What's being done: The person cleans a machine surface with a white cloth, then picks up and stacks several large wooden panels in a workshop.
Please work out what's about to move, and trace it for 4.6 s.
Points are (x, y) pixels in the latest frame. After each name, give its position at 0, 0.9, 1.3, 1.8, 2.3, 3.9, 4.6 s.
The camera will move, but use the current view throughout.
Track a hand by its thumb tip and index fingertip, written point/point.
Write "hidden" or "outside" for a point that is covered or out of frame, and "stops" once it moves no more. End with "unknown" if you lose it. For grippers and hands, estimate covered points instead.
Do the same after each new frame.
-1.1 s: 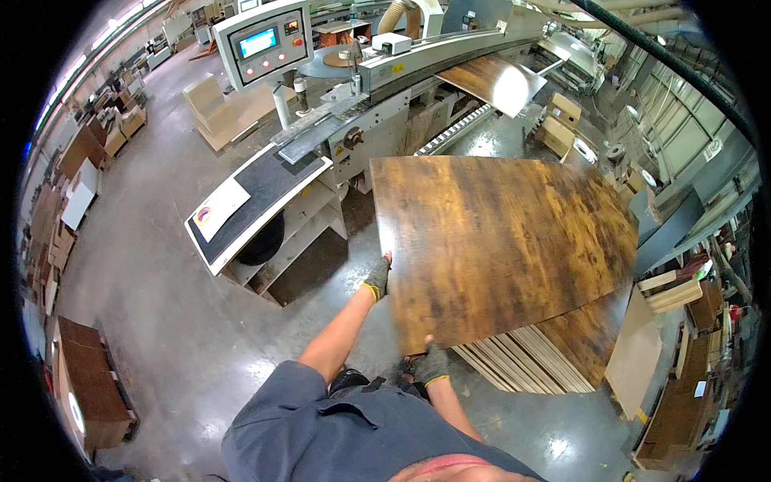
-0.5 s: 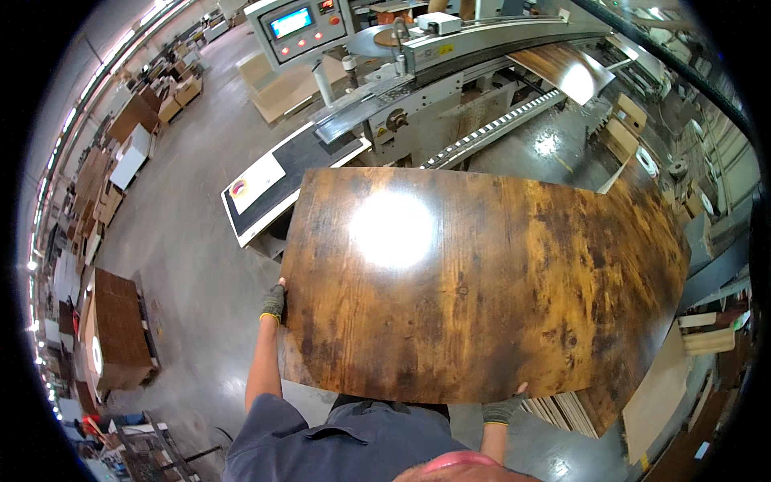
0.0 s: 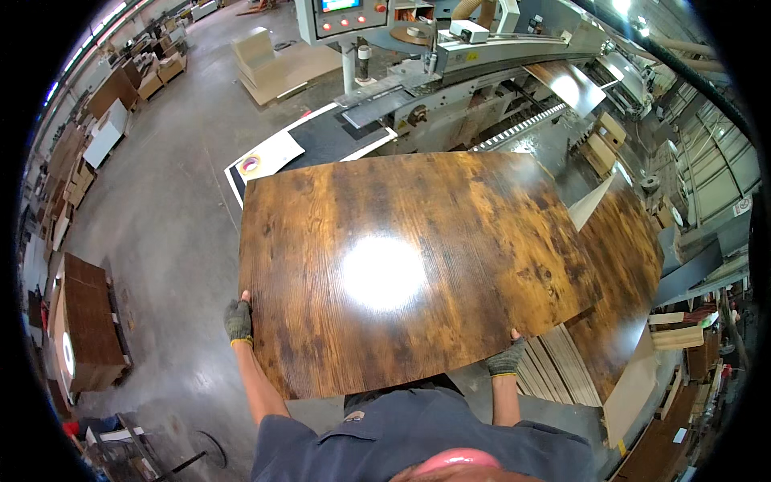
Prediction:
large glossy brown wood-grain panel: (416, 265) (314, 221) (351, 182) (384, 156) (399, 148) (457, 133) (464, 132)
left hand: (245, 293)/(245, 309) (198, 326)/(210, 342) (224, 322)/(224, 338) (223, 317)/(220, 332) (220, 314)/(219, 331) (313, 241)/(311, 247) (365, 273)/(360, 280)
right hand: (513, 330)/(505, 318) (439, 256)/(429, 255) (445, 237)/(438, 251) (440, 248)/(432, 270) (447, 245)/(435, 269) (399, 273)/(387, 287) (427, 242)/(427, 262)

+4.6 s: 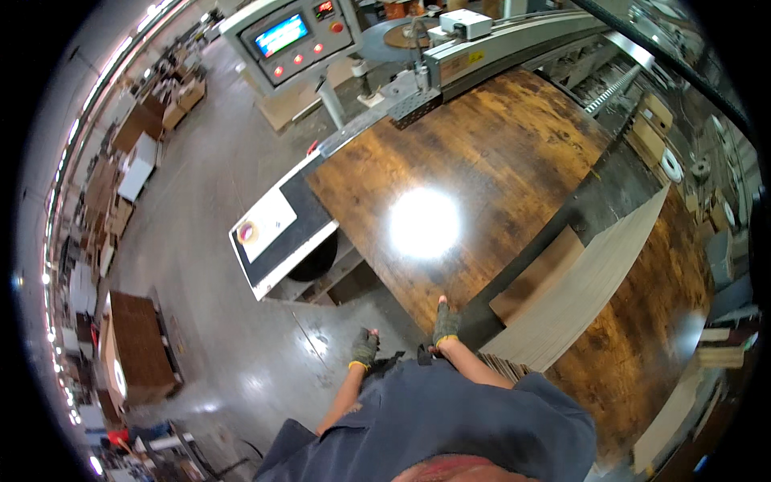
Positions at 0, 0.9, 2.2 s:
large glossy brown wood-grain panel: (472, 175) (507, 152) (591, 143)
left hand: (379, 329)/(375, 334) (370, 361)/(363, 359) (394, 397)/(387, 393)
right hand: (442, 298)/(449, 312) (504, 239)/(500, 250) (608, 464)/(611, 469)

